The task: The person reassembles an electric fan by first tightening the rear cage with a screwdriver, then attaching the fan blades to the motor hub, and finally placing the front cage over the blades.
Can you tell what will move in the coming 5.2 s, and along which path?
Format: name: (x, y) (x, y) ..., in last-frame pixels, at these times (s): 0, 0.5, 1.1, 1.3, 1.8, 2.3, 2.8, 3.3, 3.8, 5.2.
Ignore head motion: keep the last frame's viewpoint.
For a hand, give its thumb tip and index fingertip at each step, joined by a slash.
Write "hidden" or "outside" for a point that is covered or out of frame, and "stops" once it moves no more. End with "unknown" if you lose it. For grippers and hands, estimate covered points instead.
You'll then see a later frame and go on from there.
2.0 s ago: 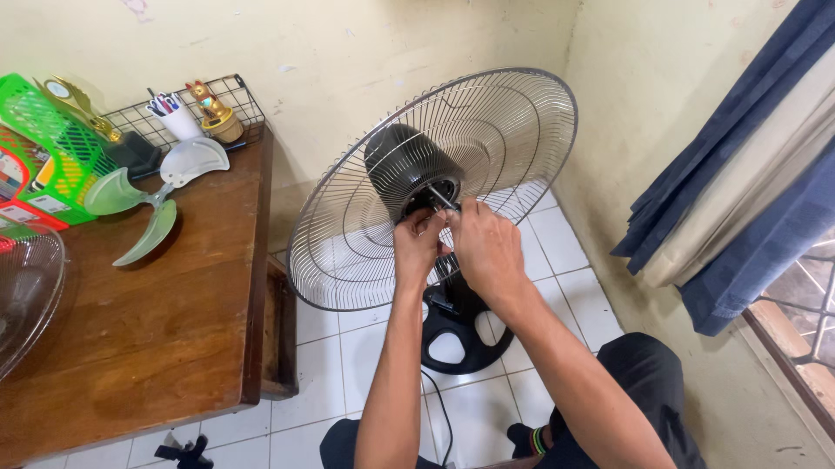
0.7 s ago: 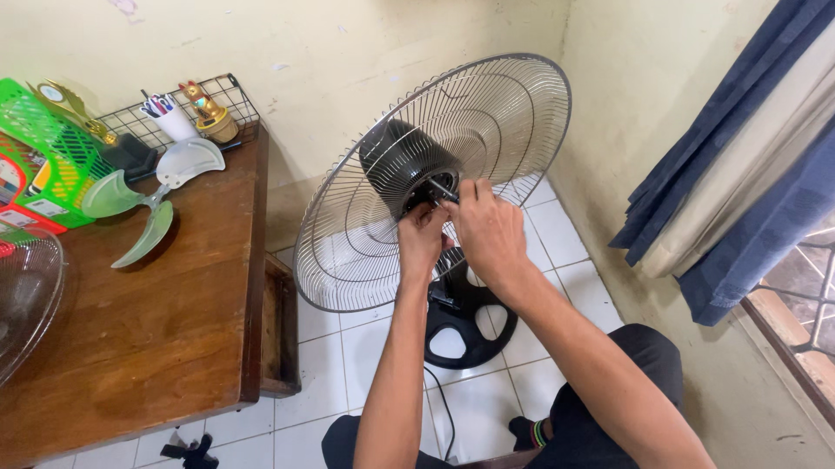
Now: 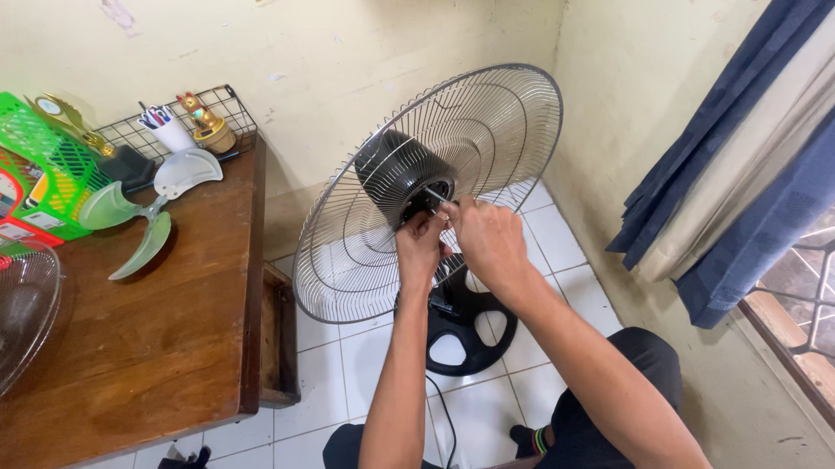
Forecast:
left hand: (440, 214)/(445, 216) (439, 216)/(444, 215) (435, 219)/(429, 210) (444, 228)/(432, 208) (442, 232)/(438, 211) (442, 229)/(437, 209) (446, 239)/(437, 212) stops
right hand: (447, 210)/(467, 217) (441, 211)/(464, 211) (444, 220)/(459, 220) (445, 225)/(456, 204) (444, 213)/(463, 210) (441, 212)/(459, 212) (444, 219)/(464, 216) (443, 220)/(458, 210) (448, 224)/(457, 203) (440, 227)/(449, 210)

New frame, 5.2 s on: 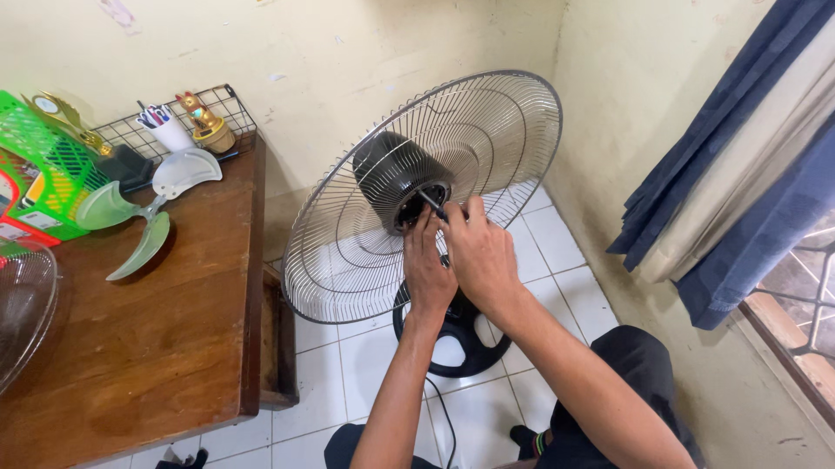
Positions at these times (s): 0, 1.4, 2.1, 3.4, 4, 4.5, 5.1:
left hand: (455, 242)/(439, 216) (452, 240)/(436, 218) (309, 231)/(244, 203) (309, 227)/(310, 231) (306, 228)/(310, 235) (309, 230)/(311, 235) (312, 231)/(311, 237)
right hand: (444, 228)/(453, 211) (445, 231)/(456, 206) (452, 227)/(450, 199) (454, 226)/(453, 204) (454, 215)/(448, 227) (450, 216)/(438, 234) (442, 223)/(438, 208)

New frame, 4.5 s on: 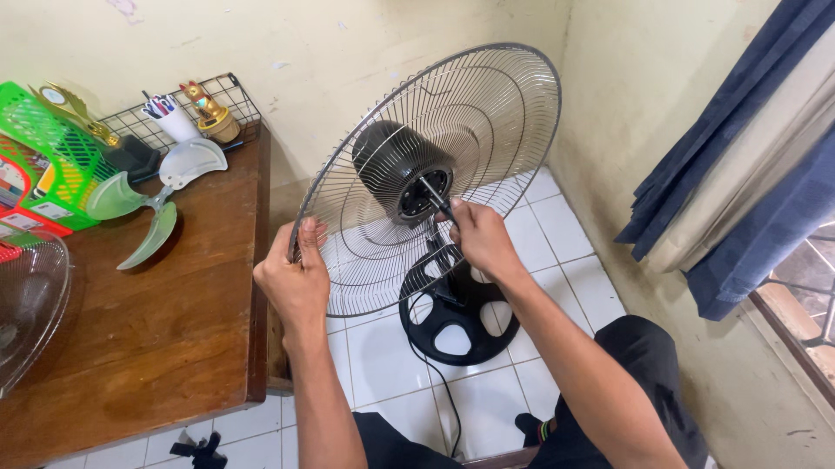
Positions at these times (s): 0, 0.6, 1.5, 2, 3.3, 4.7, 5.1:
black-handled screwdriver: (447, 211) (447, 210) (449, 209) (442, 205) (448, 204) (449, 209) (488, 253)
left hand: (311, 218)/(314, 223) (314, 219)/(313, 224) (317, 223)/(315, 222) (314, 219)/(314, 223) (316, 224)/(315, 222) (315, 220)/(315, 220) (315, 265)/(269, 265)
right hand: (455, 202)/(443, 221) (446, 210)/(442, 194) (446, 207)/(440, 184) (447, 216)/(444, 191) (449, 210)/(445, 187) (447, 209)/(441, 187) (484, 261)/(483, 243)

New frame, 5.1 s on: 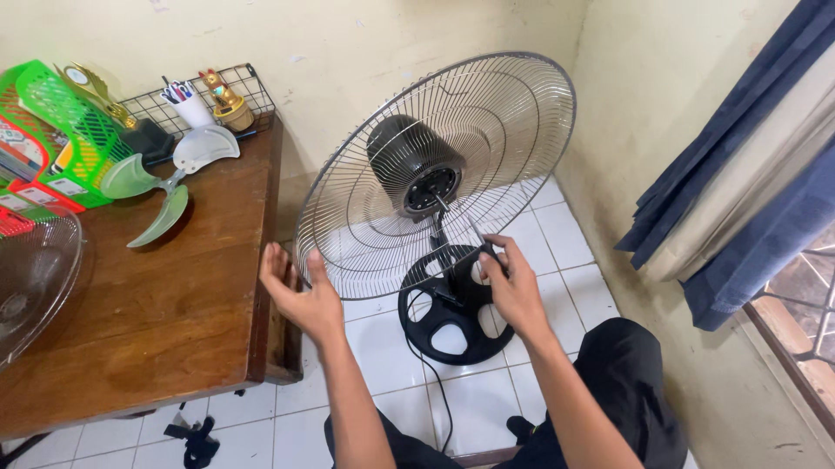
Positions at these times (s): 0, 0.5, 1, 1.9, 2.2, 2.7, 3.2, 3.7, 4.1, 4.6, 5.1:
black-handled screwdriver: (487, 249) (473, 254) (462, 232) (452, 228) (448, 228) (455, 227) (444, 222) (454, 220) (449, 216) (456, 224) (453, 227)
left hand: (317, 250)/(273, 247) (440, 281)/(426, 267) (436, 240)/(422, 208) (417, 227)/(440, 190) (423, 227)/(445, 189) (359, 241)/(337, 228) (318, 257)/(319, 250) (327, 254)/(329, 247) stops
right hand: (482, 256)/(483, 239) (467, 259)/(469, 234) (457, 237)/(458, 216) (450, 238)/(454, 211) (450, 239)/(450, 219) (451, 233)/(457, 214) (456, 238)/(443, 203) (447, 224)/(452, 211) (445, 224)/(460, 222) (451, 226)/(456, 238) (446, 228)/(462, 240)

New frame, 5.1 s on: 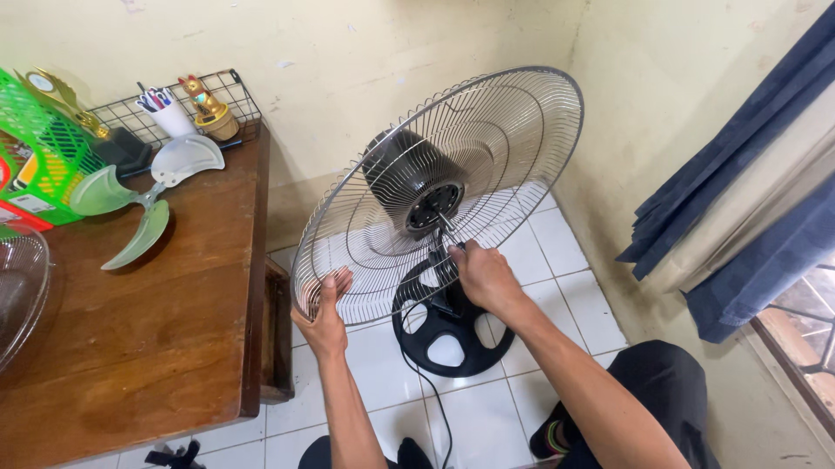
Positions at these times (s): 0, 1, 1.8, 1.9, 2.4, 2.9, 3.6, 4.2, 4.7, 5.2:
left hand: (329, 277)/(328, 270) (320, 276)/(306, 264) (321, 273)/(313, 263) (320, 273)/(307, 261) (313, 266)/(305, 256) (312, 274)/(295, 259) (312, 277)/(291, 261) (323, 278)/(298, 271) (320, 282)/(318, 274) (322, 283)/(321, 275)
right hand: (452, 247)/(468, 258) (452, 262)/(455, 236) (455, 251)/(451, 231) (457, 256)/(450, 234) (455, 251)/(446, 236) (453, 255)/(453, 233) (449, 252)/(448, 233) (454, 253)/(463, 247) (447, 247)/(466, 254) (452, 245)/(465, 265)

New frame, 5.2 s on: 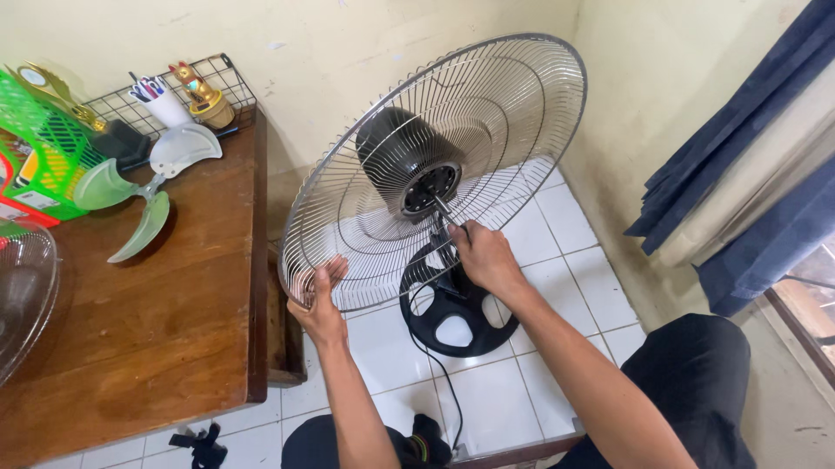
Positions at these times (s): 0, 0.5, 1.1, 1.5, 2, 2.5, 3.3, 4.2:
black-handled screwdriver: (455, 227) (495, 240) (477, 210) (469, 208) (455, 208) (454, 203) (469, 195) (461, 205)
left hand: (322, 269)/(321, 261) (399, 292)/(399, 297) (467, 219)/(468, 202) (470, 219)/(466, 200) (429, 215)/(434, 203) (439, 194)/(447, 191) (446, 195)/(456, 194) (447, 198)/(454, 195)
right hand: (452, 228)/(466, 247) (492, 246)/(491, 229) (472, 215)/(467, 188) (466, 216)/(460, 188) (468, 213)/(459, 185) (477, 220)/(458, 180) (461, 196)/(468, 187) (460, 204)/(448, 177)

